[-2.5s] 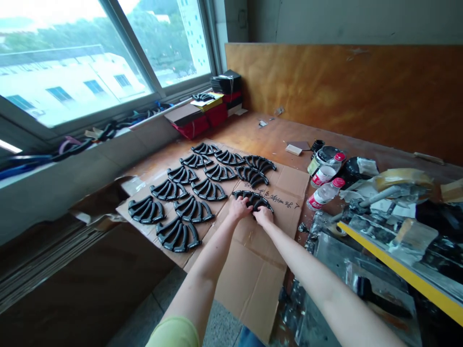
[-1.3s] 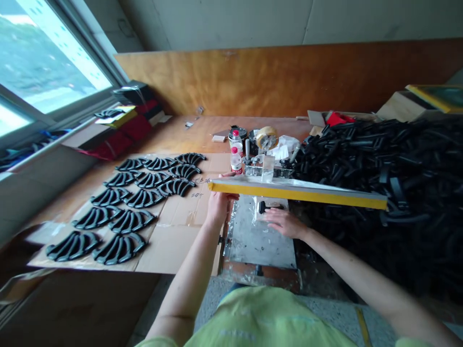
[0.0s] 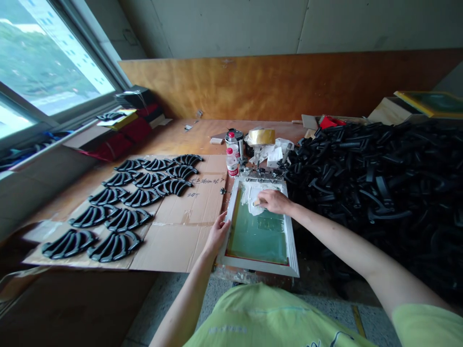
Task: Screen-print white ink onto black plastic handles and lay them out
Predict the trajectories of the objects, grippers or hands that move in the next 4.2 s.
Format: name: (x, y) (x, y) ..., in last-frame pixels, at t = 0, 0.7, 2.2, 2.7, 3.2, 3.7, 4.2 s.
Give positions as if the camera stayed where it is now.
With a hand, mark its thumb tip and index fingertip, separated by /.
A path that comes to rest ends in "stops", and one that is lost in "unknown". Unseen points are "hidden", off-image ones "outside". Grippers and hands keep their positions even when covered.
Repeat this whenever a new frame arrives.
screen-printing frame with yellow edge: (259, 226) (264, 177) (268, 179) (259, 225) (257, 224) (258, 224) (269, 176)
small wooden squeegee: (258, 201) (260, 164) (260, 164) (260, 164) (259, 209) (253, 193) (260, 168)
curved black plastic handle: hidden (262, 208) (199, 235) stops
curved black plastic handle: hidden hidden (262, 207) hidden hidden hidden (192, 242)
left hand: (231, 220)/(227, 213) (234, 196)/(240, 197) (210, 184)/(217, 184) (228, 224)/(224, 215) (230, 225)/(227, 218) (229, 224)/(225, 216) (215, 175)/(225, 173)
right hand: (258, 204)/(254, 201) (267, 211)/(264, 207) (264, 212)/(257, 208) (273, 183)/(269, 173) (265, 208)/(263, 211) (256, 197)/(251, 191) (279, 202)/(278, 197)

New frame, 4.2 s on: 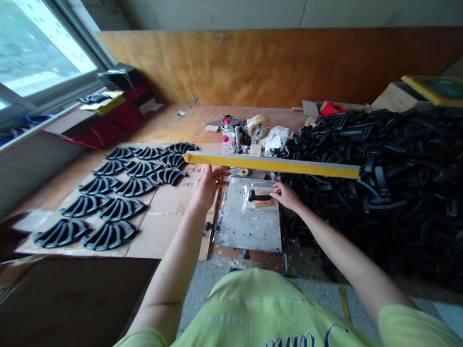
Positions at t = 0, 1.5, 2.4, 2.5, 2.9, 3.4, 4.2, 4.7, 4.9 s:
screen-printing frame with yellow edge: (266, 164) hidden (254, 213) (253, 214) (254, 211) (261, 169) (261, 169) (263, 167) (264, 171)
small wooden squeegee: (255, 150) (255, 150) (251, 192) (253, 200) (254, 162) (256, 152) stops
curved black plastic handle: hidden hidden hidden hidden hidden (257, 194) (184, 233) hidden hidden
curved black plastic handle: hidden hidden hidden hidden hidden hidden (293, 213) (260, 197) (259, 197)

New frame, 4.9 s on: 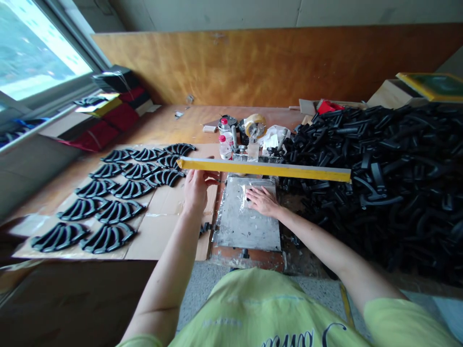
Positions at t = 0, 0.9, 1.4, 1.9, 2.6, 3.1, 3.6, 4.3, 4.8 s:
screen-printing frame with yellow edge: (260, 170) (252, 213) (253, 213) (265, 163) (261, 167) (261, 167) (258, 198) (254, 212) (253, 213)
small wooden squeegee: (252, 151) (251, 196) (247, 183) (251, 152) (251, 152) (251, 152) (251, 152) (251, 198) (246, 184)
curved black plastic handle: (257, 197) hidden hidden (258, 196) (177, 251) (183, 241) (172, 244) stops
left hand: (204, 163)/(211, 160) (224, 215)/(221, 208) (223, 214)/(220, 207) (202, 162)/(215, 160) (178, 247)/(189, 244) (190, 215)/(191, 226) (202, 184)/(216, 183) (223, 216)/(223, 209) (222, 215)/(221, 208)
right hand: (250, 204)/(246, 196) (255, 194)/(255, 197) (251, 189)/(246, 184) (277, 182)/(278, 177) (294, 216)/(287, 215) (259, 199)/(254, 197) (288, 177)/(283, 173) (259, 196)/(258, 199) (251, 188)/(246, 182)

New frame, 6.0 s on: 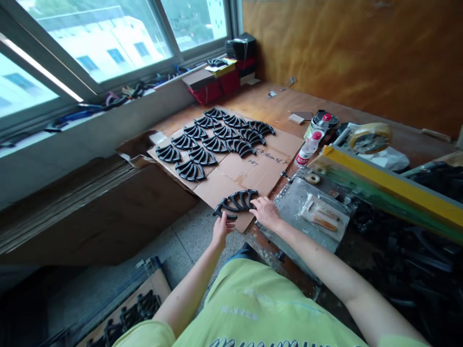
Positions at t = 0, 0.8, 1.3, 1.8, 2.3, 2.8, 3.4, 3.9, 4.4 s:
screen-printing frame with yellow edge: (391, 188) (391, 188) (391, 188) (391, 188) (391, 188) (391, 188) (391, 188) (345, 189) (313, 219)
curved black plastic handle: (250, 199) (249, 194) (248, 192) (249, 172) (241, 162) (242, 166) stops
curved black plastic handle: (243, 200) (240, 196) (242, 193) (244, 168) (236, 158) (237, 162) stops
curved black plastic handle: (236, 201) (233, 197) (234, 192) (239, 165) (231, 156) (233, 160) stops
curved black plastic handle: (229, 205) (226, 199) (226, 194) (234, 165) (225, 155) (227, 158) stops
curved black plastic handle: (223, 213) (221, 204) (219, 200) (227, 167) (219, 157) stops
left hand: (228, 210)/(234, 217) (225, 203)/(227, 211) (245, 205)/(239, 196) (241, 181)/(242, 174) (234, 168)/(233, 162) (240, 178)/(236, 170) (270, 200)/(270, 196) (310, 166)/(308, 166) (296, 186)/(296, 190)
right hand: (251, 211)/(252, 205) (244, 206)/(245, 201) (245, 202)/(244, 198) (240, 181)/(240, 180) (233, 169)/(232, 166) (292, 194)/(288, 192) (367, 285)/(362, 275) (324, 217)/(319, 211) (380, 231)/(370, 224)

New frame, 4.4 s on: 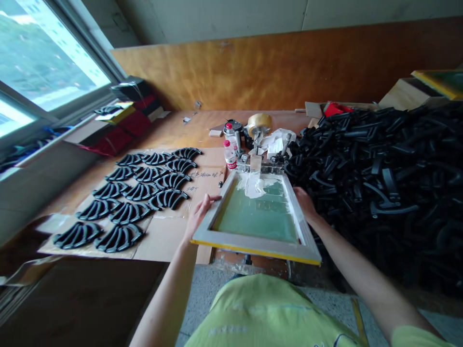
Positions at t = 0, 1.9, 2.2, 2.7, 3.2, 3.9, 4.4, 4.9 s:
screen-printing frame with yellow edge: (255, 209) (259, 180) (257, 175) (257, 175) (257, 175) (253, 210) (253, 216) (254, 217)
small wooden squeegee: (255, 164) (255, 164) (255, 164) (255, 164) (255, 164) (255, 164) (254, 200) (252, 196)
curved black plastic handle: hidden (261, 200) (258, 197) (193, 232) stops
left hand: (211, 197)/(220, 197) (206, 171)/(217, 169) (233, 196)/(241, 199) (196, 229)/(195, 242) (195, 215)/(194, 223) (211, 195)/(219, 194) (226, 218)/(225, 210) (226, 216)/(225, 210)
right hand: (292, 190)/(288, 189) (285, 182)/(284, 181) (259, 206)/(258, 204) (306, 214)/(306, 208) (295, 207)/(293, 205) unknown

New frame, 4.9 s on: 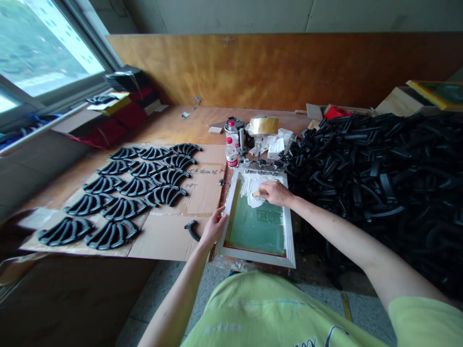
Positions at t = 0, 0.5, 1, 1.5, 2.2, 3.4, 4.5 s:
screen-printing frame with yellow edge: (258, 216) (273, 167) (261, 171) (261, 171) (260, 208) (258, 217) (248, 167)
small wooden squeegee: (258, 195) (266, 157) (266, 157) (266, 157) (266, 157) (258, 169) (258, 153)
curved black plastic handle: hidden (262, 200) (198, 224) (188, 234) hidden (187, 236) (187, 236)
curved black plastic handle: hidden hidden hidden (303, 200) hidden hidden (179, 247)
left hand: (229, 215)/(227, 208) (215, 166)/(224, 166) (209, 226)/(215, 232) (197, 228)/(193, 242) (216, 197)/(225, 198) (223, 212)/(223, 204) (182, 243)/(189, 247)
right hand: (259, 196)/(256, 194) (278, 192)/(278, 188) (270, 222)/(269, 221) (297, 208)/(295, 196) (292, 187)/(286, 182) (264, 173)/(260, 160) unknown

